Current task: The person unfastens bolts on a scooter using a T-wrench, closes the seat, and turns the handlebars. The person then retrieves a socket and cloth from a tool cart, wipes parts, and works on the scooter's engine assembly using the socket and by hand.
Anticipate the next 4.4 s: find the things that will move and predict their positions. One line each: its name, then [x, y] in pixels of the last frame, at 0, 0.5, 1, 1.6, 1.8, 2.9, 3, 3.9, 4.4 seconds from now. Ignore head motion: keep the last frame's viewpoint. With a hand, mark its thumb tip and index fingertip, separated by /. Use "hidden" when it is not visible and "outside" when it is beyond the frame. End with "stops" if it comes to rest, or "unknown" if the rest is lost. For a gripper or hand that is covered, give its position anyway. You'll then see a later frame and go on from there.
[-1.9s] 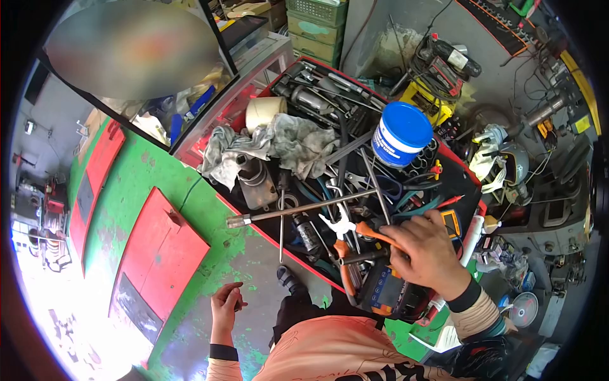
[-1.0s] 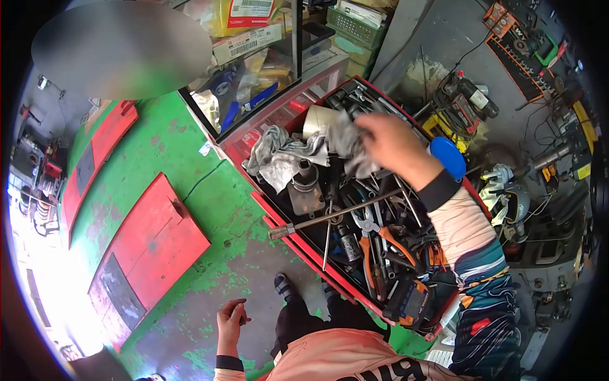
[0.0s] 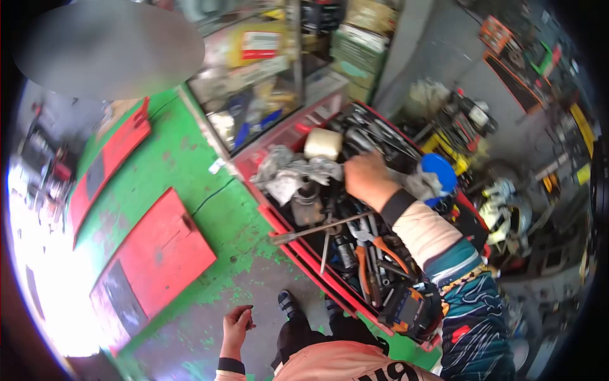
small round metal cap: [248, 322] outside outside outside outside hidden hidden hidden hidden
left hand: [248, 311]/[252, 308] outside/[244, 373] outside outside outside unknown
right hand: [353, 177]/[354, 175] [354, 159]/[363, 152] [342, 330]/[340, 270] unknown

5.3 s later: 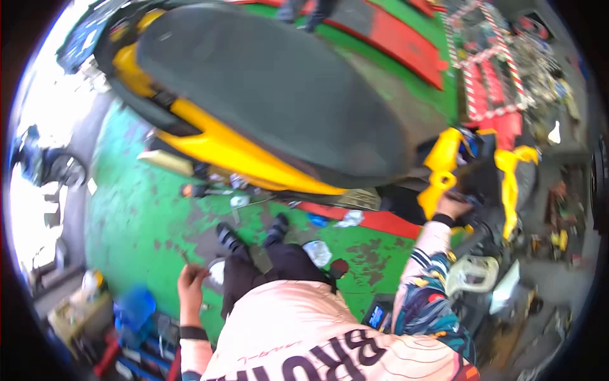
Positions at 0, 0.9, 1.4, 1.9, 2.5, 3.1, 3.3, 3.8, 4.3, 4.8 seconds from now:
L-shaped metal socket wrench: [187, 261] [179, 266] [167, 228] [215, 204] [237, 226] [236, 225] stops
small round metal cap: hidden hidden [289, 238] [222, 182] hidden hidden hidden hidden hidden hidden
left hand: [202, 272]/[200, 272] [191, 276]/[190, 272] [170, 243]/[171, 238] [210, 212]/[212, 209] [231, 225]/[236, 223] [230, 225]/[235, 221] stops
right hand: [472, 198]/[465, 198] [472, 198]/[469, 192] [293, 230]/[291, 230] [224, 188]/[222, 176] [243, 175]/[247, 169] [247, 169]/[257, 173] [252, 168]/[257, 178] [249, 162]/[261, 162] [257, 169]/[262, 163] [257, 172]/[264, 164]

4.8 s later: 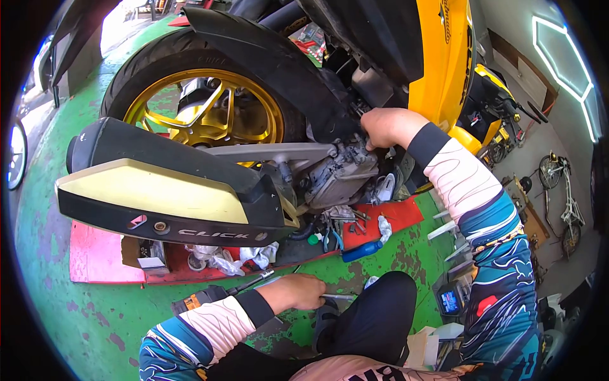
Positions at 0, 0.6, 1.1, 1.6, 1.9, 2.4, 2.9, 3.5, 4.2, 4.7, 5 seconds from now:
L-shaped metal socket wrench: [331, 295] [334, 293] [332, 292] [333, 291] [333, 290] [333, 290] [332, 289] [331, 289] [357, 265] [380, 217] [375, 153]
right hand: [372, 151]/[374, 135] [376, 147]/[377, 137] [364, 135]/[374, 133] [373, 143]/[373, 132] [363, 124]/[364, 115] [361, 133]/[365, 120] [366, 142]/[372, 128] [359, 137]/[362, 133] [377, 240]/[384, 237] [383, 250]/[374, 251] [397, 251]/[383, 242]

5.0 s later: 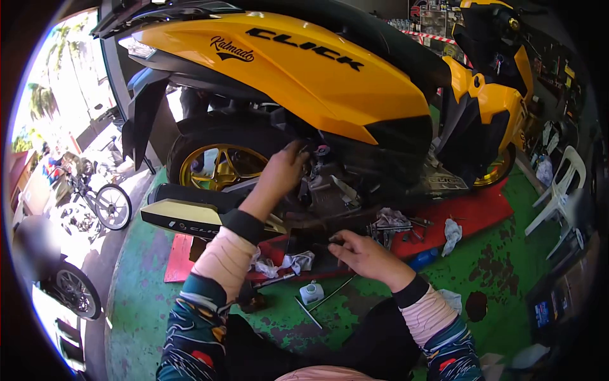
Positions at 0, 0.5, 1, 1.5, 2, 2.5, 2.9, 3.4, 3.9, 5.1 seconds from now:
L-shaped metal socket wrench: [305, 162] hidden hidden hidden [309, 170] [309, 172] [311, 170] [311, 174] [310, 178] hidden
left hand: [305, 155]/[301, 145] [318, 147]/[310, 147] [324, 149]/[320, 146] [310, 150]/[309, 147] [311, 152]/[311, 147] [308, 152]/[315, 143] [306, 146]/[315, 139] [311, 147]/[308, 143] [316, 147]/[312, 137] [307, 145]/[313, 138]
right hand: [329, 250]/[335, 243] [349, 259]/[349, 249] [351, 265]/[351, 260] [345, 259]/[349, 255] [335, 265]/[339, 257] [340, 265]/[342, 257] [349, 267]/[351, 258] [350, 267]/[351, 258] [325, 215]/[317, 217] [267, 148]/[268, 148]

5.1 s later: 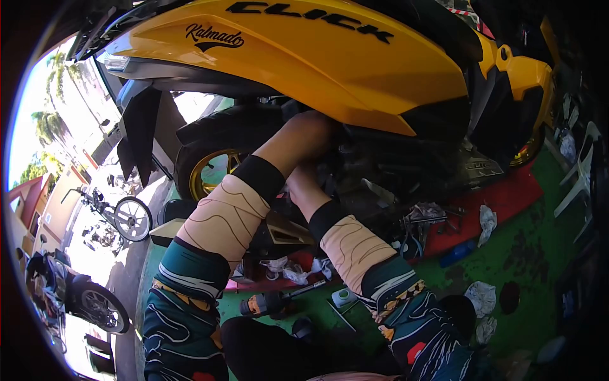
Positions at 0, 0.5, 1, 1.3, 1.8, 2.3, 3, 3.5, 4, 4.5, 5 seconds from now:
L-shaped metal socket wrench: hidden [307, 172] [349, 166] [355, 163] [366, 159] [367, 156] [320, 164] [288, 169] [365, 158] [362, 167] hidden
left hand: [329, 141]/[335, 132] [333, 139]/[337, 130] [341, 145]/[343, 139] [341, 140]/[340, 130] [342, 148]/[343, 142] [341, 148]/[342, 144] [332, 140]/[338, 133] [328, 136]/[334, 128] [346, 141]/[344, 135] [345, 149]/[345, 135] [339, 142]/[345, 139]
right hand: [282, 149]/[283, 148] [308, 172]/[292, 185] [367, 171]/[350, 191] [374, 171]/[363, 193] [388, 161]/[382, 184] [387, 158]/[381, 183] [287, 153]/[279, 162] [291, 163]/[280, 181] [381, 156]/[381, 187] [362, 167]/[356, 195] [292, 160]/[277, 172]

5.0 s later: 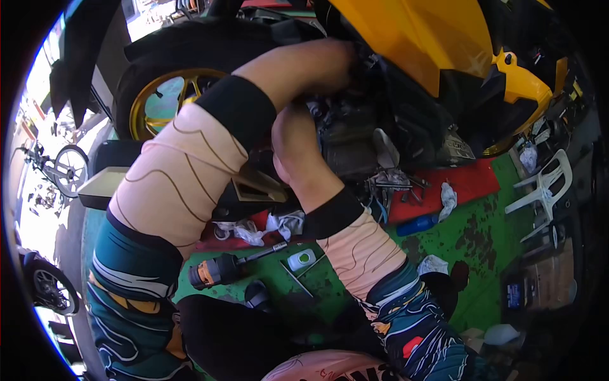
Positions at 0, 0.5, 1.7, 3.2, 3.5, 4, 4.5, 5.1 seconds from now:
L-shaped metal socket wrench: hidden hidden [334, 95] [348, 113] [383, 111] [388, 107] [345, 110] [329, 109]
left hand: [345, 80]/[350, 79] [344, 73]/[345, 66] [342, 68]/[333, 68] [358, 73]/[355, 69] [363, 72]/[365, 61] [358, 68]/[357, 58] [358, 69]/[354, 59] [361, 88]/[359, 73]
right hand: [285, 87]/[258, 102] [278, 90]/[258, 100] [380, 110]/[354, 132] [366, 111]/[342, 149] [416, 112]/[403, 151] [427, 113]/[404, 145] [361, 119]/[328, 146] [344, 106]/[315, 130]

